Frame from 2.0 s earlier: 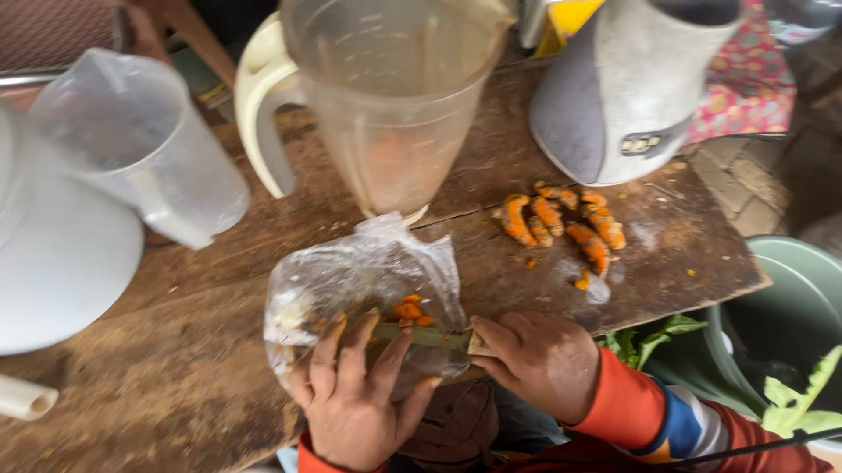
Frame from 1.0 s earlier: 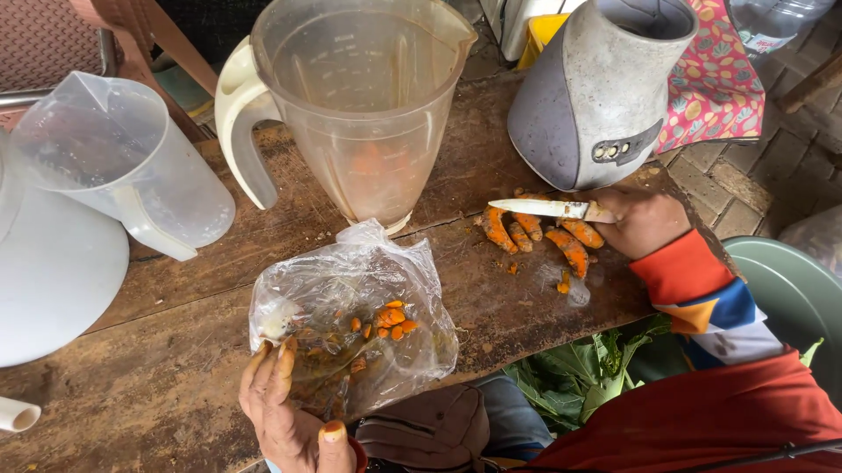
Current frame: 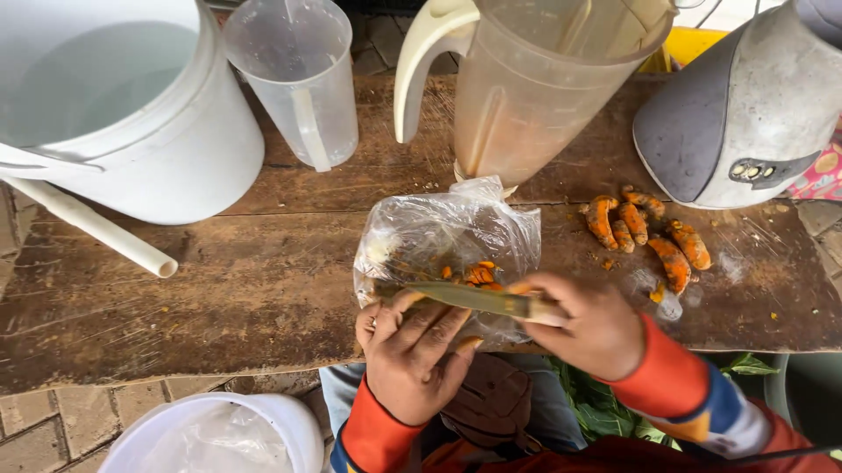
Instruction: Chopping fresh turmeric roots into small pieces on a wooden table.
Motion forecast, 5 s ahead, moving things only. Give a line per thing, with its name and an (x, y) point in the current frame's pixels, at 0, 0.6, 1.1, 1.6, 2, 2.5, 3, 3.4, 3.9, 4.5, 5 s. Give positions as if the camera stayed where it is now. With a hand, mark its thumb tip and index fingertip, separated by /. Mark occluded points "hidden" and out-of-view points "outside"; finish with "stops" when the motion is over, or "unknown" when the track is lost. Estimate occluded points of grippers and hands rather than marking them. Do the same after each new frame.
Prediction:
small knife with pale handle: (507, 305) (472, 308) (498, 332) (541, 309) (542, 331) (537, 329) (542, 340) (527, 332) (540, 338) (563, 330) (612, 278)
small turmeric root: (521, 286) (447, 327) (410, 321) (468, 298) (484, 295) (482, 297) (481, 295) (481, 293) (482, 292) (485, 294) (494, 286)
left hand: (472, 340)/(460, 307) (446, 340)/(442, 323) (411, 329)/(395, 318) (460, 309)/(457, 296) (476, 311)/(475, 296) (471, 314)/(475, 297) (471, 313)/(471, 304) (473, 311)/(474, 300) (471, 312)/(467, 307) (472, 311)/(468, 302) (475, 316)/(464, 285)
right hand: (525, 324)/(521, 288) (485, 334)/(491, 292) (521, 362)/(529, 337) (560, 346)/(584, 321) (565, 361)/(580, 343) (557, 362)/(577, 350) (560, 363)/(576, 353) (545, 360)/(564, 353) (553, 364)/(571, 354) (568, 356)/(591, 346) (625, 315)/(635, 287)

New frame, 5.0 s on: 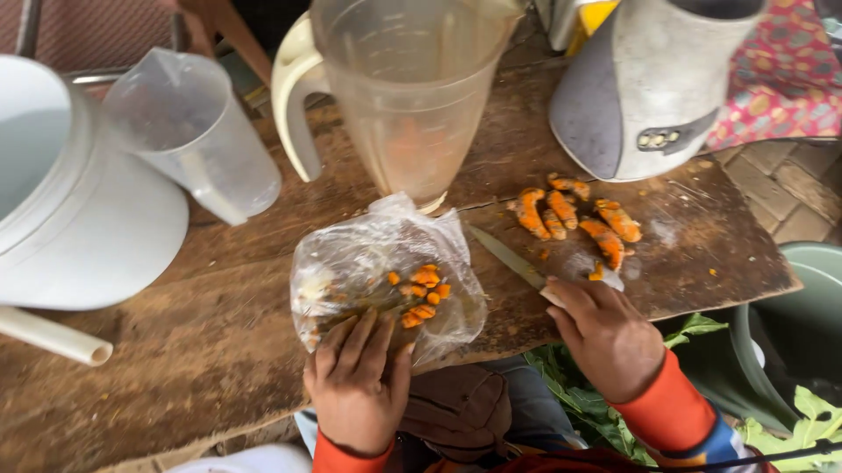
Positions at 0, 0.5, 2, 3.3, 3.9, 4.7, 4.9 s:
small knife with pale handle: (533, 279) (519, 268) stops
handful of chopped turmeric pieces: (425, 284) (416, 300) (461, 1) hidden hidden hidden hidden
small clump of turmeric slices: hidden hidden (422, 325) (460, 278) (435, 121) hidden hidden
left hand: (407, 347)/(388, 320) (405, 360)/(368, 323) (392, 401)/(365, 354) (417, 388)/(364, 320) (418, 386)/(358, 319) (422, 389)/(371, 318) (422, 389)/(374, 320)
right hand: (551, 312)/(552, 284) (421, 349)/(394, 310) (426, 55)/(385, 10) (475, 293)/(463, 271) (491, 58)/(447, 23) (603, 262)/(625, 234) (600, 266)/(628, 242)

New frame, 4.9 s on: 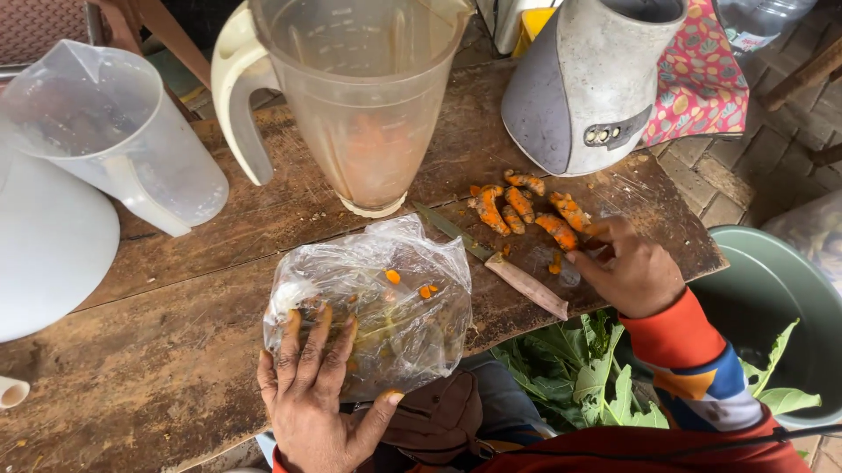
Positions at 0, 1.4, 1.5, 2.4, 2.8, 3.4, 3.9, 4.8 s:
small knife with pale handle: (489, 259) (489, 259) (495, 261) (523, 331) (490, 341) (464, 331) (483, 346) (461, 325)
long orange turmeric root: (556, 231) (418, 324) (416, 320) (426, 320) (426, 320) (430, 325) (432, 323) (418, 316)
left hand: (399, 391)/(347, 323) (406, 345)/(398, 320) (400, 341)/(389, 316) (400, 348)/(392, 325) (393, 347)/(389, 322) (389, 351)/(394, 324) (399, 348)/(396, 326) (392, 351)/(390, 331)
right hand: (569, 259)/(594, 234) (515, 313)/(517, 283) (540, 307)/(545, 277) (556, 355)/(550, 325) (507, 363)/(508, 333) (487, 356)/(505, 342) (501, 371)/(517, 355) (471, 347)/(494, 334)

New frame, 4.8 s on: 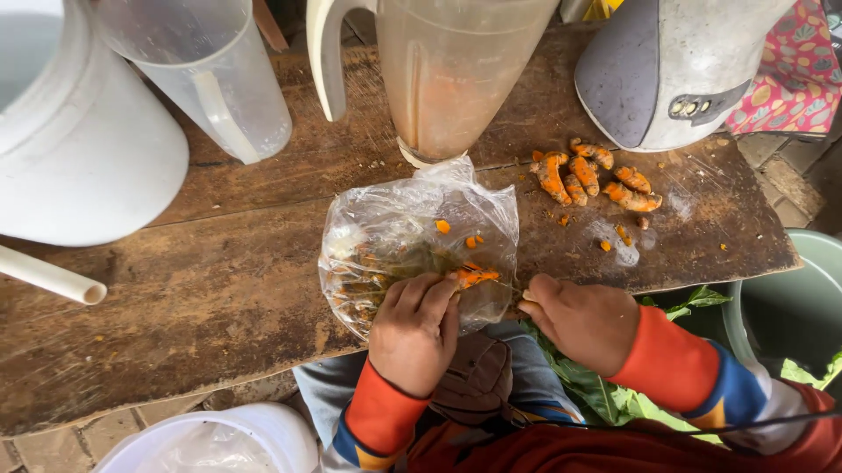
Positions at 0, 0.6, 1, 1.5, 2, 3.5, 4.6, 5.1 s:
small knife with pale handle: (513, 289) (502, 294) (488, 277) (505, 304) (476, 272) (485, 300) (482, 297) (500, 293)
long orange turmeric root: (466, 277) (462, 275) (458, 279) (456, 277) (453, 277) (453, 271) (447, 269) (453, 261)
left hand: (451, 300)/(453, 280) (446, 294)/(446, 276) (450, 299)/(444, 287) (444, 296)/(441, 287) (443, 297)/(442, 280) (441, 298)/(438, 290) (437, 297)/(435, 284) (432, 289)/(430, 271)
right hand: (523, 311)/(549, 301) (519, 316)/(537, 301) (506, 305)/(531, 294) (522, 329)/(540, 313) (497, 297)/(518, 284) (507, 326)/(525, 309) (494, 320)/(510, 305) (517, 321)/(540, 306)

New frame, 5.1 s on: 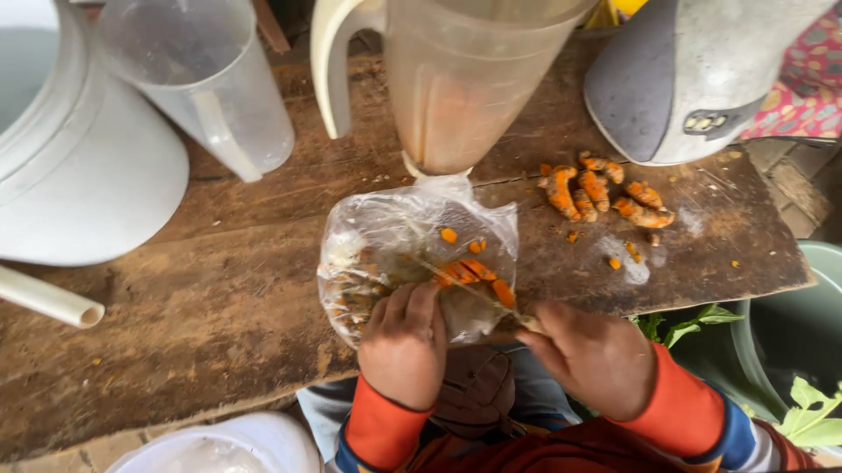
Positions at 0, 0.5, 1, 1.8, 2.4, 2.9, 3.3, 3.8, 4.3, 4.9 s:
small knife with pale handle: (507, 311) (698, 232) (706, 213) (512, 320) (516, 323) (514, 335) (500, 318) (501, 332) (502, 333) (487, 333)
knobbly turmeric root: (643, 214) (643, 214) (665, 211) (396, 305) (446, 312) (442, 312) (443, 313) (442, 298) stops
left hand: (436, 308)/(434, 289) (478, 336)/(462, 302) (463, 363)/(448, 317) (403, 329)/(386, 309) (437, 338)/(436, 313) (443, 338)/(440, 310) (444, 334)/(440, 318) (446, 327)/(439, 316) (442, 335)/(439, 311) (440, 331)/(435, 317)
right hand: (524, 340)/(548, 325) (683, 255)/(702, 250) (672, 246)/(689, 242) (531, 329)/(532, 299) (539, 352)/(547, 320) (530, 359)/(546, 339) (519, 352)/(535, 336) (527, 359)/(538, 342) (517, 354)/(532, 339) (498, 347)/(515, 333)

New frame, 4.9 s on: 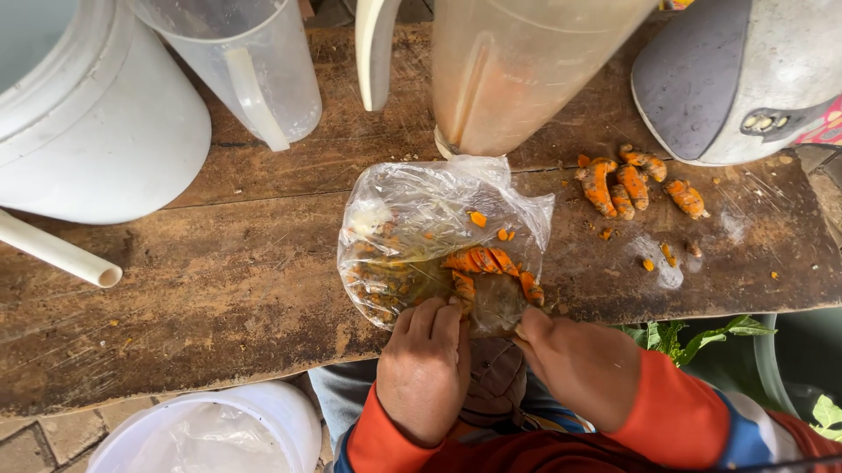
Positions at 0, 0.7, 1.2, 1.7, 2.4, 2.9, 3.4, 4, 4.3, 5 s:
small knife with pale handle: (507, 330) (511, 329) (489, 308) (509, 330) (505, 339) (477, 311) (660, 293) (721, 198) (690, 263) (535, 295)
clear plastic bag: (443, 246) (443, 246) (443, 246) (443, 246) (443, 246) (443, 246) (443, 246) (443, 246) (443, 246) (419, 271)
short stubby turmeric root: (685, 198) (685, 198) (685, 198) (685, 198) (685, 198) (685, 198) (685, 198) (706, 209) (644, 274) (448, 347)
left hand: (461, 325)/(456, 311) (462, 318)/(451, 311) (456, 325)/(456, 301) (450, 325)/(446, 313) (451, 320)/(441, 320) (446, 312)/(439, 306) (442, 307)/(444, 273) (435, 324)/(426, 290) (446, 350)/(424, 316) (440, 359)/(436, 331)
right hand: (517, 345)/(537, 332) (536, 354)/(551, 341) (510, 338)/(528, 324) (524, 356)/(543, 340) (526, 362)/(547, 349) (529, 349)/(523, 324) (651, 313)/(665, 304) (712, 226)/(729, 229) (651, 296)/(657, 271) (555, 334)/(562, 310)

